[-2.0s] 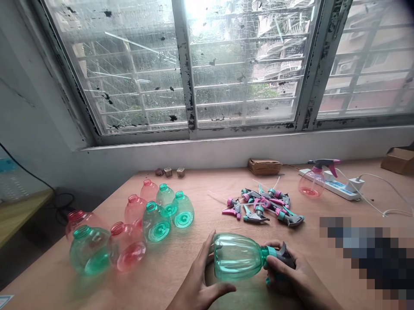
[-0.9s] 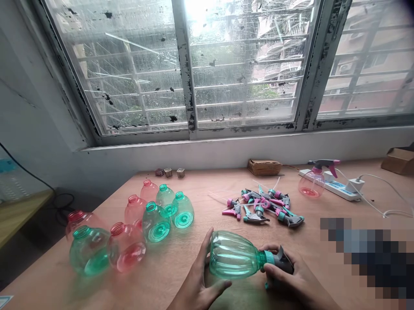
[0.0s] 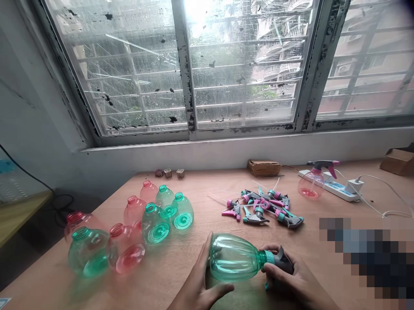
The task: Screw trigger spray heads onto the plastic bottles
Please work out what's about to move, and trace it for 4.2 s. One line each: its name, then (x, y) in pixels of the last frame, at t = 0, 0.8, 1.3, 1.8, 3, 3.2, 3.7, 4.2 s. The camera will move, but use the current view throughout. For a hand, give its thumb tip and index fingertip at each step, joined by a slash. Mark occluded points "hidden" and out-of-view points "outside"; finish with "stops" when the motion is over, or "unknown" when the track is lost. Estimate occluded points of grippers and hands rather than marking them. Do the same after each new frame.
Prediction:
left hand: (229, 284)/(212, 234) (232, 287)/(209, 234) (232, 290)/(209, 234) (231, 285)/(210, 233) (225, 278)/(213, 233) (228, 280)/(211, 234) (227, 274)/(215, 233) (225, 271)/(216, 234)

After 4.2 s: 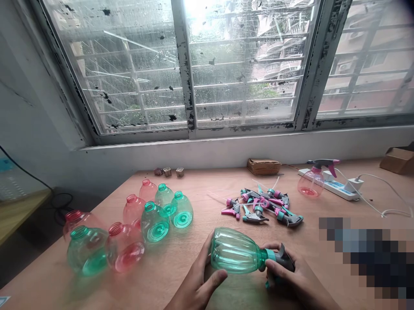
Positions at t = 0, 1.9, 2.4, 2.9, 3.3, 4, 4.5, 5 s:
green bottle with grey and teal spray head: (243, 253) (257, 271) (263, 292) (245, 269) (214, 262) (307, 180) (308, 184) (310, 184)
right hand: (265, 259)/(262, 251) (282, 254)/(282, 275) (284, 264)/(289, 292) (281, 257)/(275, 274) (255, 246)/(245, 253) (320, 169)/(321, 166) (312, 167)/(317, 168) (343, 189)/(344, 188)

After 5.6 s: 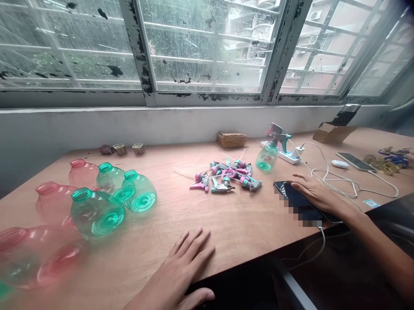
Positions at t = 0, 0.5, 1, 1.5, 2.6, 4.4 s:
translucent pink plastic bottle: (42, 257) (42, 257) (42, 257) (42, 257) (42, 257) (70, 264)
left hand: (212, 294)/(220, 248) (209, 290)/(219, 248) (209, 290)/(219, 248) (207, 289)/(217, 248) (214, 292)/(218, 251) (94, 241)/(42, 224)
right hand: (292, 184)/(287, 180) (295, 185)/(293, 189) (298, 193)/(297, 186) (300, 198)/(297, 186) (300, 198)/(296, 178) (222, 220)/(216, 208)

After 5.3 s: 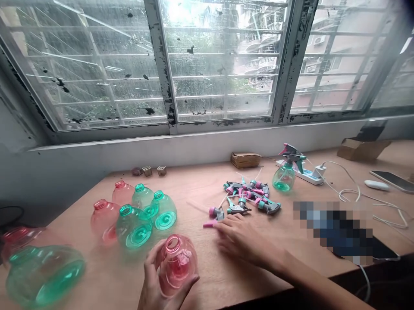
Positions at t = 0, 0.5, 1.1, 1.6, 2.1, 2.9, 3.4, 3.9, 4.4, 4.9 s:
translucent pink plastic bottle: (177, 265) (195, 264) (190, 250) (193, 248) (198, 250) (214, 253) (219, 261) (210, 252) (212, 253) (216, 260)
pink and grey trigger spray head: (217, 217) (224, 245) (259, 225) (270, 236) (266, 239) hidden hidden (255, 250) (259, 247) (263, 245)
left hand: (190, 268)/(164, 241) (203, 275)/(185, 236) (198, 262)/(174, 232) (199, 264)/(180, 232) (204, 266)/(181, 229) (211, 271)/(195, 234) (219, 295)/(196, 235) (213, 275)/(193, 229) (212, 283)/(190, 228) (215, 295)/(194, 232)
right hand: (218, 239)/(211, 229) (223, 262)/(214, 232) (270, 218)/(262, 215) (279, 220)/(275, 225) (273, 220)/(270, 227) unknown

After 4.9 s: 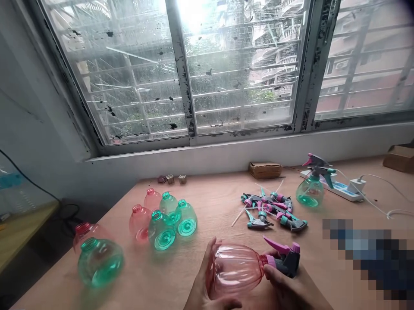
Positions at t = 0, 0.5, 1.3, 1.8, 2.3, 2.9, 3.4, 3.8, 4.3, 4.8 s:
translucent pink plastic bottle: (237, 268) (235, 261) (238, 266) (240, 264) (241, 266) (242, 265) stops
pink and grey trigger spray head: (285, 260) (285, 254) (285, 256) (284, 254) (287, 254) (288, 252) (290, 251) stops
left hand: (237, 301)/(215, 238) (234, 294)/(214, 238) (236, 299)/(214, 238) (235, 296)/(214, 239) (236, 297)/(213, 240) (235, 297)/(215, 240) (235, 291)/(216, 240) stops
right hand: (263, 262)/(264, 258) (266, 258)/(266, 258) (268, 261)/(270, 265) (268, 259)/(270, 267) (269, 257)/(269, 262) (269, 255)/(270, 259) (271, 252)/(272, 256) (272, 252)/(274, 258) stops

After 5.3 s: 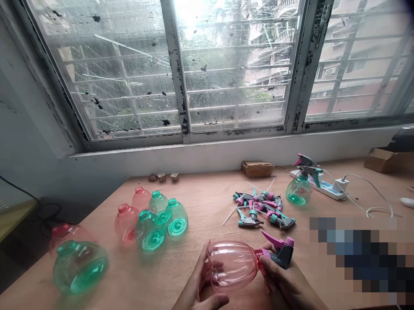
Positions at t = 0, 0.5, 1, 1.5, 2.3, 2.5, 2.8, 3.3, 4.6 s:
left hand: (223, 298)/(208, 244) (222, 297)/(208, 243) (222, 300)/(208, 245) (223, 301)/(208, 244) (222, 304)/(206, 244) (220, 298)/(208, 244) (220, 308)/(204, 242) (221, 299)/(205, 243) (219, 301)/(206, 245)

